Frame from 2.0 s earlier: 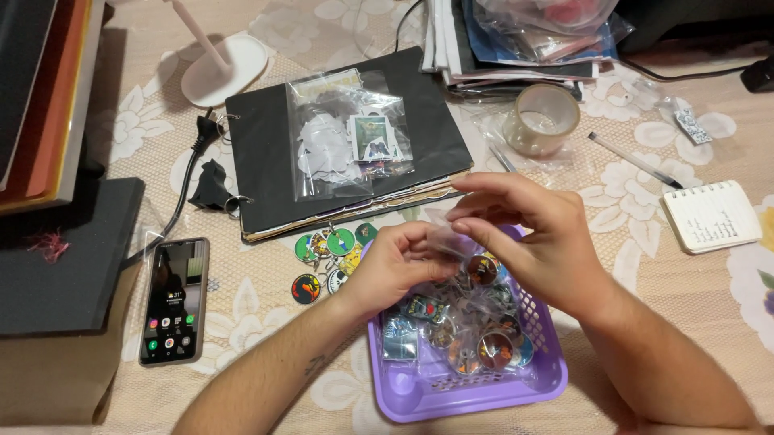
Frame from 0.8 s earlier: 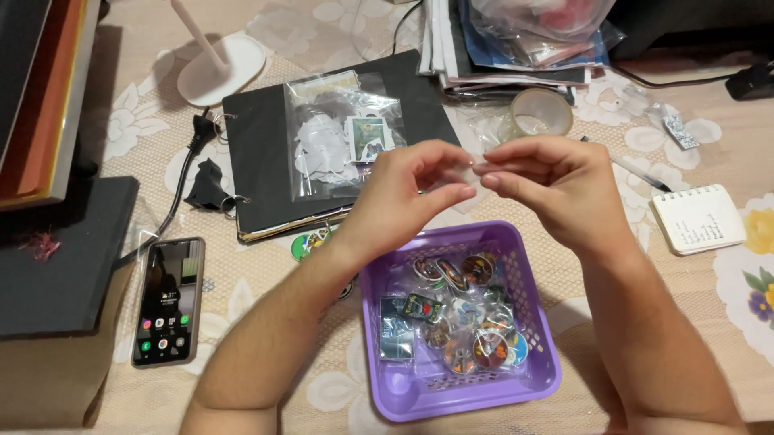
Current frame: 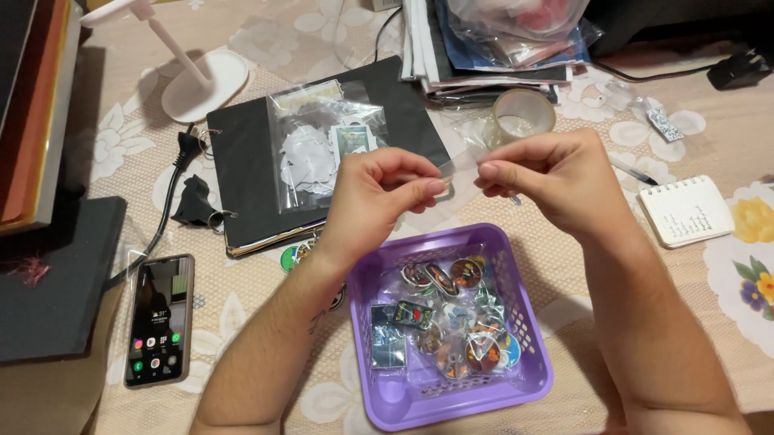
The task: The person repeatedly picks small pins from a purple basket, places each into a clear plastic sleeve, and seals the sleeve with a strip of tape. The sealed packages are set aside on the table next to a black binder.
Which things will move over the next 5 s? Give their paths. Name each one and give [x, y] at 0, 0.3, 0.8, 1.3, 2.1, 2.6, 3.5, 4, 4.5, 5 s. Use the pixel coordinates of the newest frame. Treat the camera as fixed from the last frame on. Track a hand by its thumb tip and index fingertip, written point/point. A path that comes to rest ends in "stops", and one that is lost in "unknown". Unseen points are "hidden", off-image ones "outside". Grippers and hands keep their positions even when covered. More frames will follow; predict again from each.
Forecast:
metal tweezers: [513, 197] [513, 197] [513, 197] [513, 197] [513, 197] [486, 177] [608, 116] [617, 123] stops
clear pen with black tip: [625, 168] [625, 168] [625, 168] [625, 168] [625, 168] [625, 168] [585, 149] [650, 114] [659, 136] [659, 136]
clear plastic sleeve: [464, 173] [453, 166] [461, 164] [476, 129] [485, 135] [493, 146] [493, 146] [493, 146] hidden hidden
black oblong keychain: [441, 279] [441, 279] [441, 279] [441, 279] [441, 279] [441, 279] [441, 279] [441, 279] [441, 279] [440, 259]
left hand: [442, 187]/[440, 172] [435, 184]/[429, 173] [445, 179]/[434, 155] [452, 146]/[459, 126] [471, 143]/[472, 123] [367, 163]/[366, 147] [342, 180]/[346, 173] [337, 187]/[341, 181] [357, 266]/[362, 263] [430, 291]/[435, 251]
right hand: [479, 172]/[480, 162] [530, 118]/[528, 112] [502, 120]/[496, 119] [503, 130]/[513, 137] [498, 136]/[516, 125] [493, 193]/[504, 189] [591, 150]/[597, 156] [646, 114]/[656, 106] [453, 296]/[436, 268] [445, 274]/[454, 270]

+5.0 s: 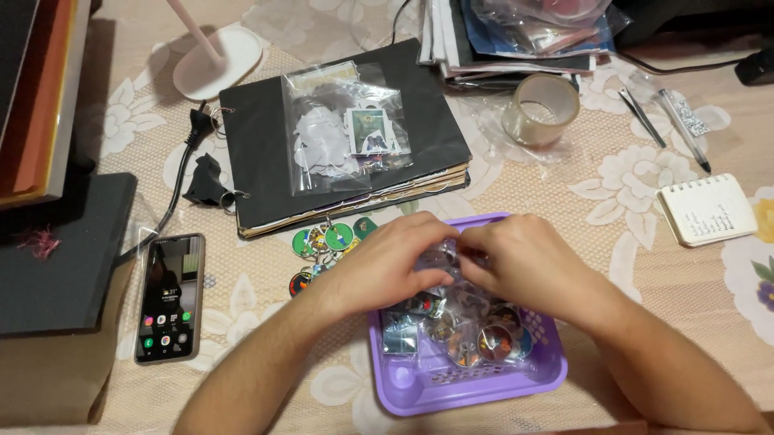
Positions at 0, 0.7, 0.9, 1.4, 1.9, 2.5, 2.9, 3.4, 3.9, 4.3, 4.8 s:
black oblong keychain: [459, 248] [461, 215] [449, 221] hidden hidden [445, 266] [445, 266] [445, 266] [445, 266] [445, 266] [384, 242]
clear plastic sleeve: [445, 255] [457, 217] [447, 232] [449, 255] [473, 260] [487, 129] [490, 125] [498, 126] [518, 135] hidden hidden
left hand: [449, 280]/[456, 240] [459, 245]/[457, 228] [440, 217]/[437, 215] [432, 245]/[444, 237] [453, 277]/[457, 266] [456, 129]/[459, 126] [462, 124]/[465, 120] [483, 113]/[477, 102] [434, 245]/[443, 240] [429, 275]/[442, 259] [390, 247]/[393, 239]
right hand: [463, 263]/[472, 260] [471, 217]/[463, 187] [452, 229]/[445, 207] [476, 324]/[478, 274] [484, 242]/[479, 241] [539, 126]/[549, 100] [539, 125]/[549, 128] [531, 136]/[541, 131] [451, 273]/[462, 263] [458, 287]/[472, 277] [448, 249]/[452, 232]

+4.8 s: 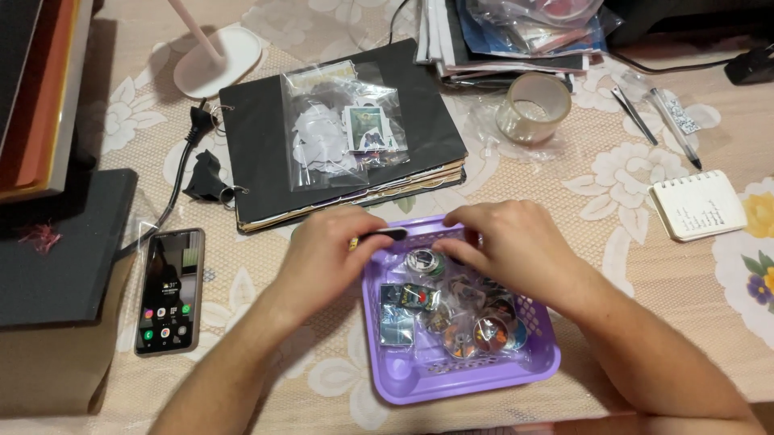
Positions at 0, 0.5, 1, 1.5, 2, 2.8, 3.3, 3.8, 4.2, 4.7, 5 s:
black oblong keychain: [382, 234] [318, 227] [303, 232] stops
round dark red keychain: [456, 252] [456, 252] [444, 172] [492, 174] [505, 178] [500, 190] [488, 206] [504, 208] [499, 207] [484, 216] [386, 187]
clear plastic sleeve: hidden hidden [453, 189] [482, 188] [502, 175] [494, 198] [485, 209] [497, 216] [494, 200] [498, 178] [562, 133]
left hand: [389, 239]/[391, 232] [357, 225]/[346, 200] [463, 175]/[464, 159] [503, 240]/[497, 186] [490, 226]/[500, 214] [498, 231]/[504, 217] [495, 236]/[496, 220] [498, 246]/[500, 221] [495, 229]/[495, 213] [497, 234]/[500, 220] [389, 183]/[385, 192]
right hand: [445, 240]/[448, 225] [462, 236]/[465, 235] [458, 236]/[451, 192] [515, 173]/[517, 159] [533, 151]/[532, 143] [504, 176]/[508, 165] [493, 187]/[496, 180] [497, 180]/[500, 174] [498, 178]/[488, 168] [501, 169]/[501, 165] [608, 100]/[588, 102]

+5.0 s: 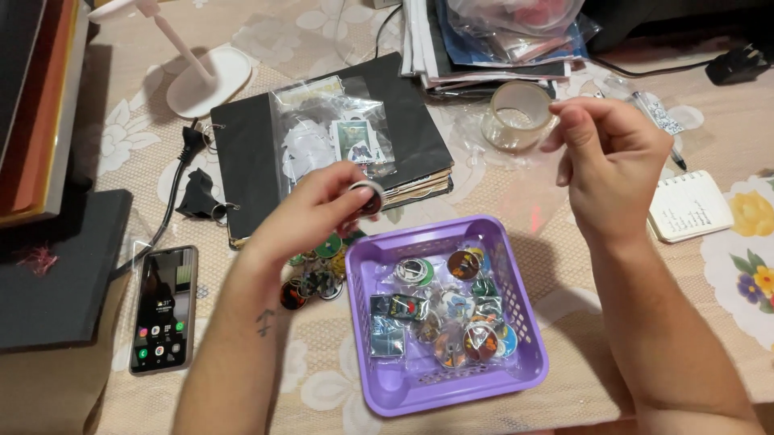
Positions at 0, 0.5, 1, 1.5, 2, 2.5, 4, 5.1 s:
round dark red keychain: [366, 197] [315, 243] stops
clear plastic sleeve: [532, 139] [473, 163] [480, 153] [479, 126] [480, 135] [501, 137] hidden hidden
round brown and orange keychain: [463, 265] [463, 265] [463, 265] [463, 265] [463, 265] [463, 265] [466, 263] [426, 230]
left hand: [370, 193]/[366, 202] [454, 204]/[447, 174] [454, 174]/[451, 155] [442, 126]/[456, 111] [460, 133]/[464, 120] [453, 195]/[461, 170] [444, 280]/[449, 223] [428, 207]/[440, 202]
right hand: [572, 106]/[556, 109] [488, 147]/[482, 147] [517, 121]/[510, 123] [516, 132]/[525, 129] [531, 119]/[538, 131] [465, 198]/[467, 189] [468, 270]/[465, 259] [412, 259]/[407, 230]

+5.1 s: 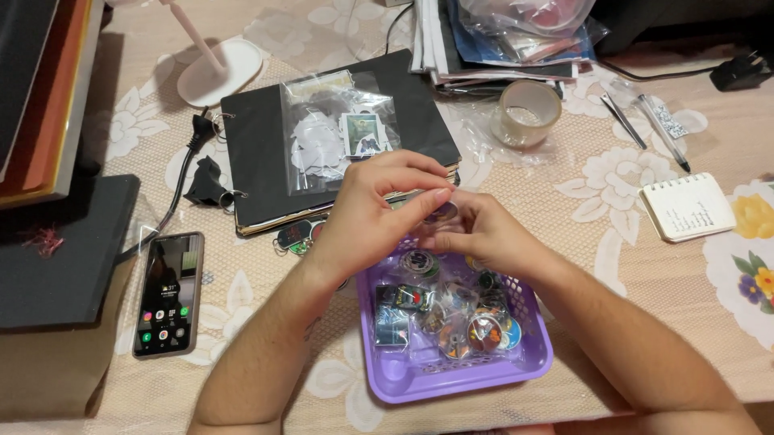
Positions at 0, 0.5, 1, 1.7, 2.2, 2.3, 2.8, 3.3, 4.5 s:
round brown and orange keychain: [440, 214] [447, 223] [398, 222] [339, 239] hidden hidden hidden hidden hidden
clear plastic sleeve: [438, 211] [451, 205] [346, 143] [384, 130] [460, 126] [470, 121] [484, 124] [494, 136] hidden
round black and white keychain: [418, 261] [418, 261] [418, 261] [418, 261] [418, 261] [418, 261] [418, 261] hidden [420, 176]
left hand: [443, 191]/[455, 186] [446, 185]/[457, 181] [293, 107]/[304, 100] [338, 111]/[310, 108] [431, 118]/[446, 98] [439, 109]/[453, 94] [465, 102]/[471, 105] [416, 226]/[425, 213] [418, 158]/[421, 134]
right hand: [421, 247]/[417, 218] [418, 250]/[410, 216] [390, 237]/[384, 237] [415, 152]/[423, 153] [511, 133]/[520, 127] [523, 116]/[537, 125] [494, 144]/[514, 102] [423, 274]/[397, 277] [467, 151]/[457, 105]

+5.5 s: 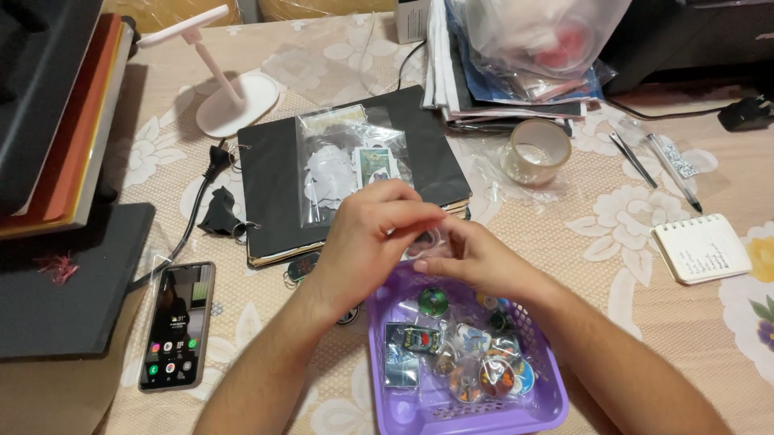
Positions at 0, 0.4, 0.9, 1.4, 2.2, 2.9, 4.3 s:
clear tape roll: [536, 151] [536, 151] [536, 151] [536, 151] [552, 143] [552, 153] [552, 153]
round black and white keychain: [424, 240] [429, 244] [342, 286] hidden hidden hidden hidden
clear plastic sleeve: [423, 237] [417, 224] [367, 204] [400, 204] [501, 162] [510, 181] hidden
round green keychain in sleeve: [433, 301] [433, 301] [433, 301] [433, 301] [433, 301] [433, 301] [452, 208]
left hand: [430, 219]/[444, 218] [418, 195]/[429, 195] [353, 163]/[352, 159] [394, 183]/[386, 169] [493, 136]/[491, 119] [421, 251]/[436, 252] [444, 212]/[442, 199]
right hand: [409, 269]/[403, 242] [416, 263]/[402, 240] [331, 290]/[342, 278] [487, 157]/[501, 133] [558, 148]/[561, 164] [442, 287]/[433, 290] [484, 214]/[479, 154]

